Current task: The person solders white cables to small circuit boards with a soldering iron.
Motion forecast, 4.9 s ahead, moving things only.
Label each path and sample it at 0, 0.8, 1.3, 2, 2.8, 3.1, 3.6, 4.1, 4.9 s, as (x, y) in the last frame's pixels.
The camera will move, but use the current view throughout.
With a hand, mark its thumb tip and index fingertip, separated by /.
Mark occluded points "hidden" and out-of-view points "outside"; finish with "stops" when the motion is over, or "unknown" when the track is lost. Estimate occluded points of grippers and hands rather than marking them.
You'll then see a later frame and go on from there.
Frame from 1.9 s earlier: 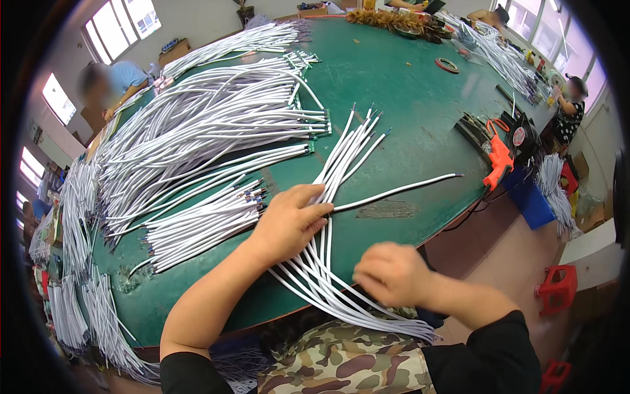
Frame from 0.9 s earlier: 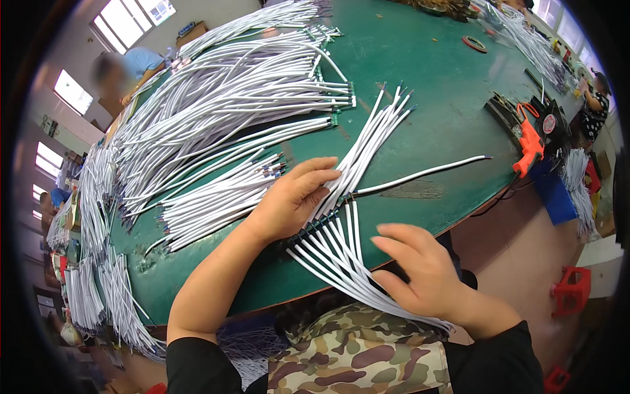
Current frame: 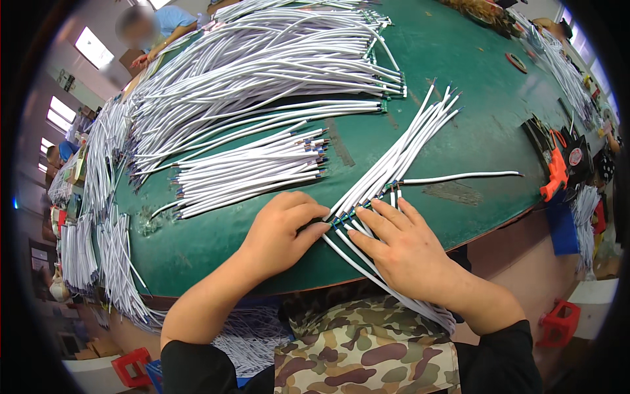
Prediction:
orange soldering gun: (556, 165) (556, 165) (556, 165) (556, 165) (555, 165) (557, 166) (562, 165) (573, 173) (572, 177)
bunch of white cables on circuit board strip: (360, 207) (365, 204) (366, 204) (368, 203) (374, 200) (368, 203) stops
left hand: (321, 225)/(324, 209) (326, 218)/(327, 213) (333, 220)/(326, 214) (339, 213)/(328, 208) (350, 210)/(363, 197) (352, 205)/(353, 196) (353, 204)/(351, 198) (358, 199)/(352, 195) (353, 195)/(351, 184)
right hand: (375, 254)/(355, 232) (371, 257)/(356, 233) (369, 259)/(354, 233) (366, 260)/(355, 234) (556, 180)/(550, 186) (554, 176)/(550, 187) (563, 176)/(560, 175) (567, 200)/(564, 195) (565, 216)/(563, 200)

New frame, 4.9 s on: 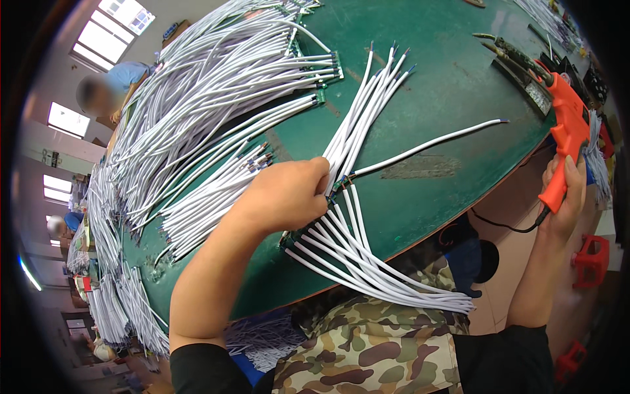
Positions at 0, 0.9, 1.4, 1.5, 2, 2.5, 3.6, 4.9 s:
orange soldering gun: (567, 110) (562, 112) (569, 115) (573, 119) (587, 102) (540, 95) (558, 114) hidden
small circuit board with two white cables: hidden hidden hidden hidden (289, 239) (283, 243) (277, 244) (277, 244)
short white cable: hidden hidden hidden hidden hidden hidden (213, 222) (232, 275)
left hand: (315, 200)/(309, 189) (325, 192)/(310, 190) (295, 199)/(290, 191) (282, 218)/(277, 208) (289, 240)/(291, 229) (286, 236)/(292, 226) (246, 214)/(245, 203) (295, 243)/(288, 225)
right hand: (570, 160)/(563, 140) (564, 172)/(560, 144) (567, 182)/(563, 149) (570, 189)/(565, 152) (582, 207)/(586, 148) (545, 206)/(558, 128) (544, 216)/(556, 143) unknown

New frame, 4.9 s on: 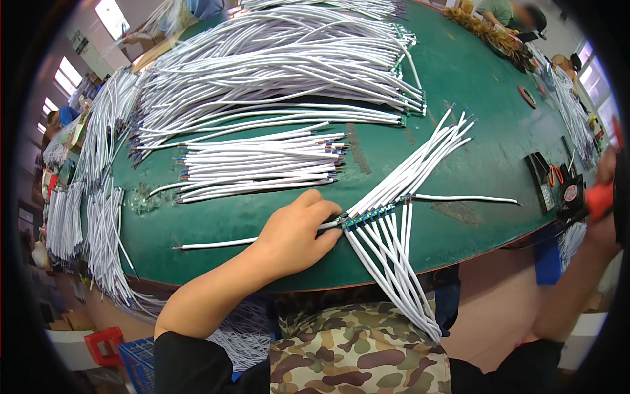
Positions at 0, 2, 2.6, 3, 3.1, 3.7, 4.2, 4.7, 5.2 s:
orange soldering gun: (600, 199) (436, 278) (431, 281) (428, 282) (427, 283) (432, 283) (429, 284) (436, 283) (440, 286)
left hand: (335, 232)/(335, 214) (307, 248)/(321, 234) stops

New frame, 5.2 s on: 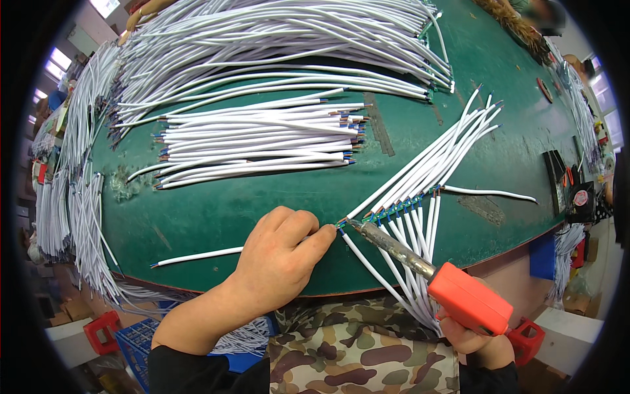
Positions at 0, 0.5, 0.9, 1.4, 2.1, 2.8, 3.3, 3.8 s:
orange soldering gun: (458, 291) (491, 277) (496, 281) (480, 286) (471, 287) (468, 288) (462, 290) (459, 289)
short white cable: hidden (240, 171) (258, 213) (261, 238) (258, 247) stops
left hand: (312, 244)/(331, 230) (316, 180)/(330, 162) (322, 211)/(346, 199) (328, 241)/(368, 227) (333, 236)/(357, 224) (324, 239)/(353, 226) stops
right hand: (449, 313)/(441, 304) (464, 309)/(463, 294) (467, 313)/(467, 296) (455, 318)/(457, 301) (450, 319)/(449, 294) (445, 320)/(444, 299) (440, 323)/(439, 300) (438, 322)/(436, 298)

